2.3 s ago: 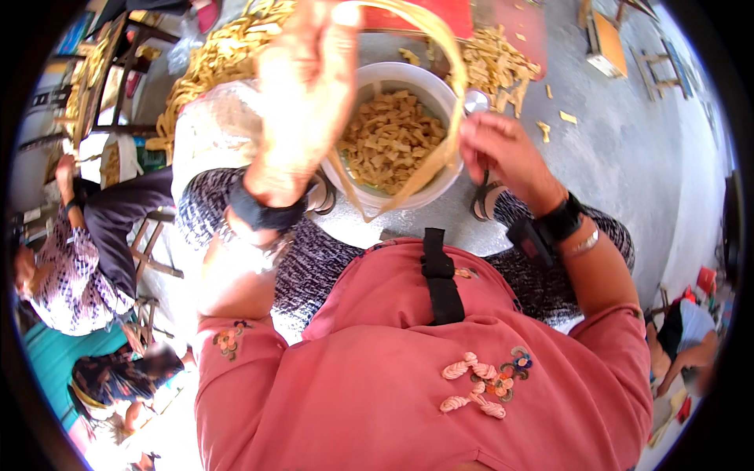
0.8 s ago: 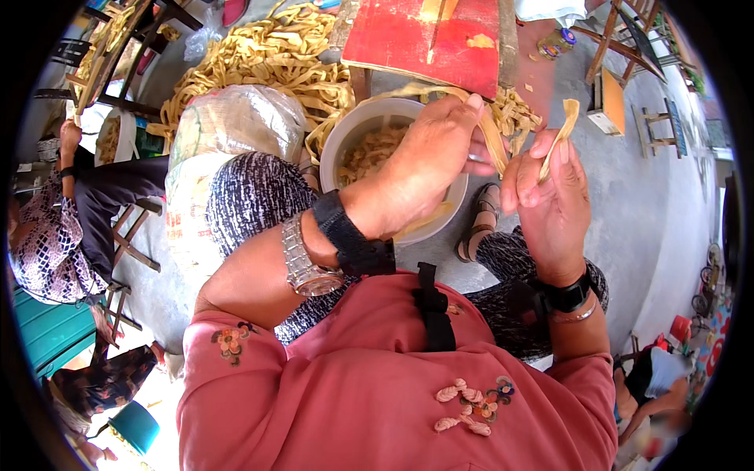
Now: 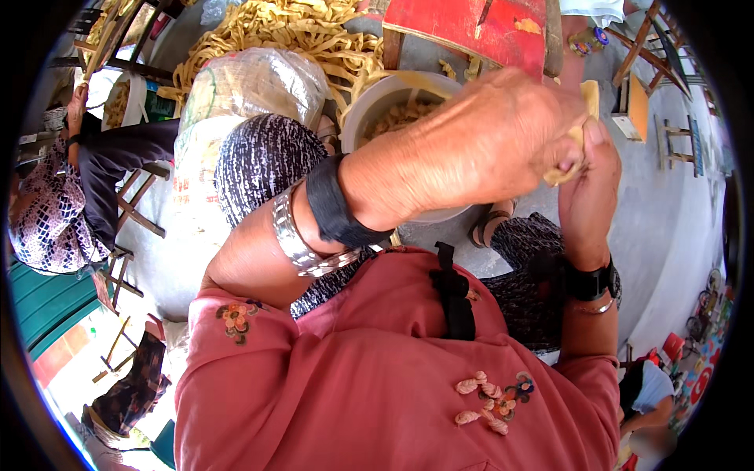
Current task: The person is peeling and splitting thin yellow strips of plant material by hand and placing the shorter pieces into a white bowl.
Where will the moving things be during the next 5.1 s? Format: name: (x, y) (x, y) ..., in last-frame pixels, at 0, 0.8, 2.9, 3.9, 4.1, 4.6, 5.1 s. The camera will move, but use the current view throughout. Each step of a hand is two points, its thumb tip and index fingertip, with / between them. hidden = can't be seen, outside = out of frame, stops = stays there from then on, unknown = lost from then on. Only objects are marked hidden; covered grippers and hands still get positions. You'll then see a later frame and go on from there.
long yellow strip: (575, 147) (571, 151) (544, 95) (540, 62) (540, 34) (529, 79) (497, 118)
left hand: (563, 156)/(552, 152) (595, 135)/(596, 130) outside/(564, 67) (542, 22)/(530, 26) outside outside (498, 81)/(497, 131)
right hand: (597, 118)/(564, 117) (595, 130)/(556, 125) (569, 114)/(545, 114) (555, 79)/(549, 108) (570, 68)/(567, 92) (534, 22)/(539, 37) (457, 183)/(467, 176)

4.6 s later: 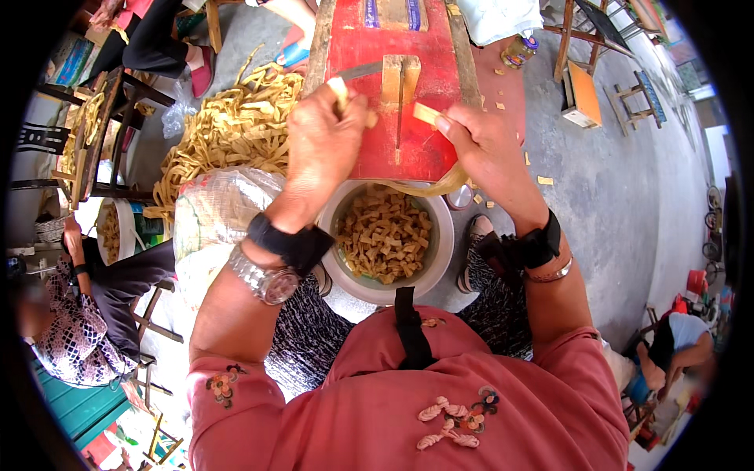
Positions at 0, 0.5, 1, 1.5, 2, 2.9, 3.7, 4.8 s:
long yellow strip: (448, 179) (421, 240) (468, 258) (433, 254) (447, 237) (444, 212) (419, 201) (419, 111)
left hand: (365, 98)/(368, 110) (418, 199)/(430, 236) (452, 270)/(437, 287) (432, 243)/(430, 227) (440, 250)/(457, 181) (364, 149)/(435, 176) (385, 154)/(408, 180) (359, 95)/(359, 102)
right hand: (441, 120)/(451, 128) (394, 314)/(402, 304) (480, 203)/(463, 227) (445, 224)/(433, 233) (460, 200)/(433, 215) (482, 185)/(473, 205) (436, 216)/(444, 223) (441, 123)/(454, 132)

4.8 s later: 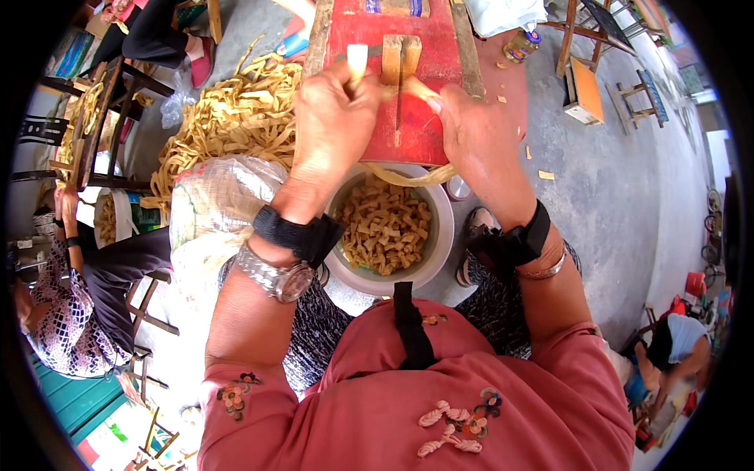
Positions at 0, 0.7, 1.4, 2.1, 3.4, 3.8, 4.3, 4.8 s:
long yellow strip: (422, 94) (414, 243) (462, 228) (419, 208) (412, 199) (412, 201) (412, 103) (444, 171)
left hand: (361, 77)/(361, 84) (425, 178)/(442, 205) (431, 236)/(436, 227) (409, 203)/(427, 155) (373, 141)/(429, 175) (413, 186)/(409, 192) (365, 80)/(362, 99) (375, 112)/(376, 112)
right hand: (444, 107)/(457, 116) (394, 329)/(403, 316) (470, 171)/(439, 177) (433, 195)/(420, 193) (430, 219)/(430, 219) (415, 211)/(423, 215) (444, 105)/(455, 133) (458, 117)/(458, 141)

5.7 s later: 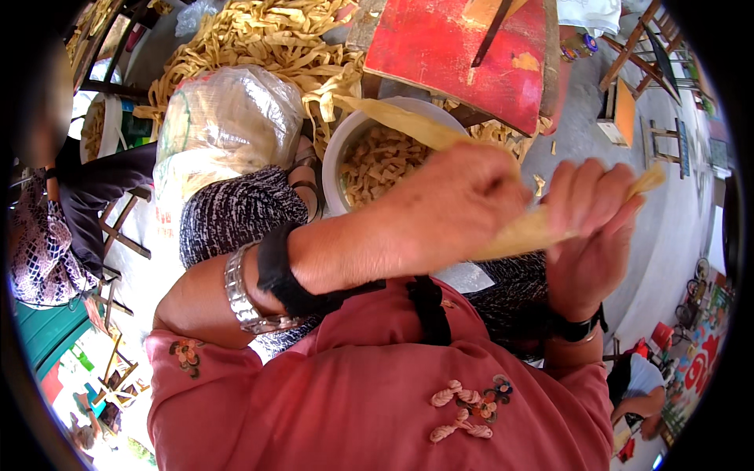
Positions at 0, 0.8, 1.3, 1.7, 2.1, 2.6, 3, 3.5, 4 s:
long yellow strip: (518, 233) (363, 120) (515, 171) (517, 180) (519, 154) (500, 157) (504, 158) (528, 92) (498, 123)
left hand: (515, 186)/(506, 211) (497, 191)/(520, 175) (524, 189)/(545, 131) (535, 132)/(523, 152) (475, 41)/(522, 131) (469, 36)/(520, 125) (533, 131)/(518, 137) (493, 19)/(489, 40) outside/(430, 0)
right hand: (644, 203)/(601, 217) (532, 153)/(498, 159) (543, 151)/(493, 128) (557, 132)/(519, 115) (580, 135)/(541, 157) (519, 167)/(503, 187) (516, 165)/(508, 186) (559, 124)/(550, 146) (524, 75)/(524, 88)

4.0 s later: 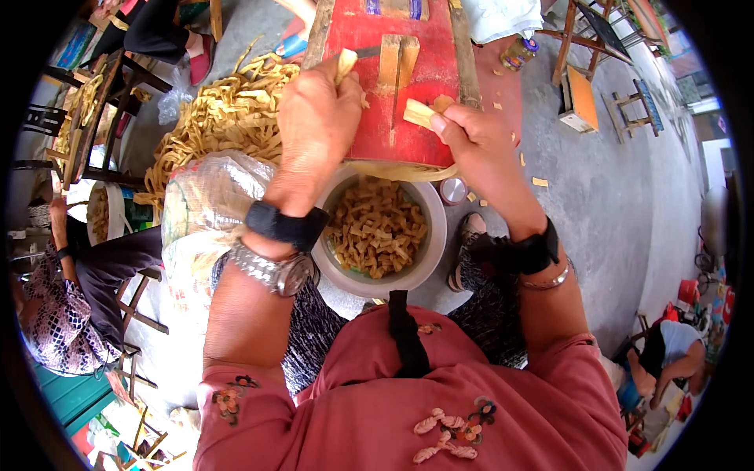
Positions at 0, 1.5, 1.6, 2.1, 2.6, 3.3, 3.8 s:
long yellow strip: (426, 168) (389, 210) (387, 213) (320, 206) (352, 201) (451, 236) (417, 209)
left hand: (355, 73)/(346, 81) (480, 277)/(455, 304) (465, 283)/(439, 299) (423, 233)/(417, 226) (456, 231)/(462, 221) (437, 213)/(445, 231) (348, 148)/(413, 181)
right hand: (436, 119)/(444, 129) (531, 219)/(492, 228) (511, 207)/(485, 221) (450, 193)/(430, 198) (483, 215)/(483, 182) (505, 203)/(450, 173) (462, 207)/(453, 212)

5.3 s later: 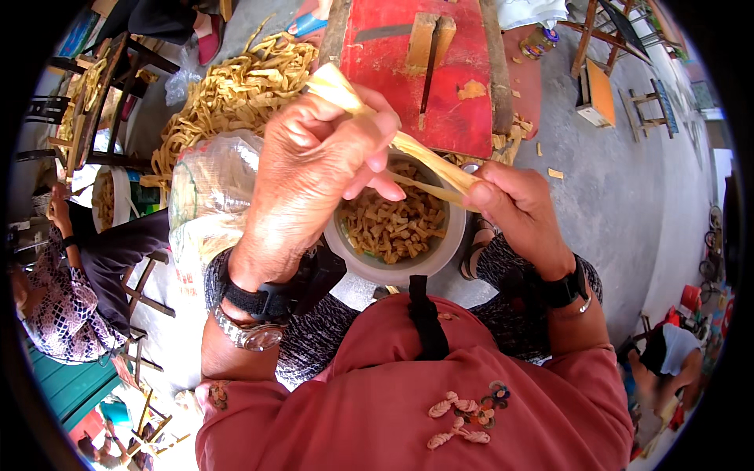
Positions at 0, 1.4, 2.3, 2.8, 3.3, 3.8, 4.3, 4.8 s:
long yellow strip: (438, 165) (534, 154) (493, 251) (348, 182) (477, 207) (480, 223) (468, 208) (467, 192)
left hand: (383, 116)/(394, 112) (462, 207)/(449, 189) (490, 267)/(458, 273) (459, 225)/(456, 212) (466, 213)/(481, 162) (474, 180)/(491, 190) (454, 151)/(490, 193) (412, 116)/(460, 148)
right hand: (472, 189)/(472, 202) (614, 110)/(598, 121) (515, 170)/(488, 191) (478, 191)/(459, 212) (492, 192)/(448, 175) (499, 177)/(469, 172) (511, 176)/(503, 196) (497, 210)/(502, 225)

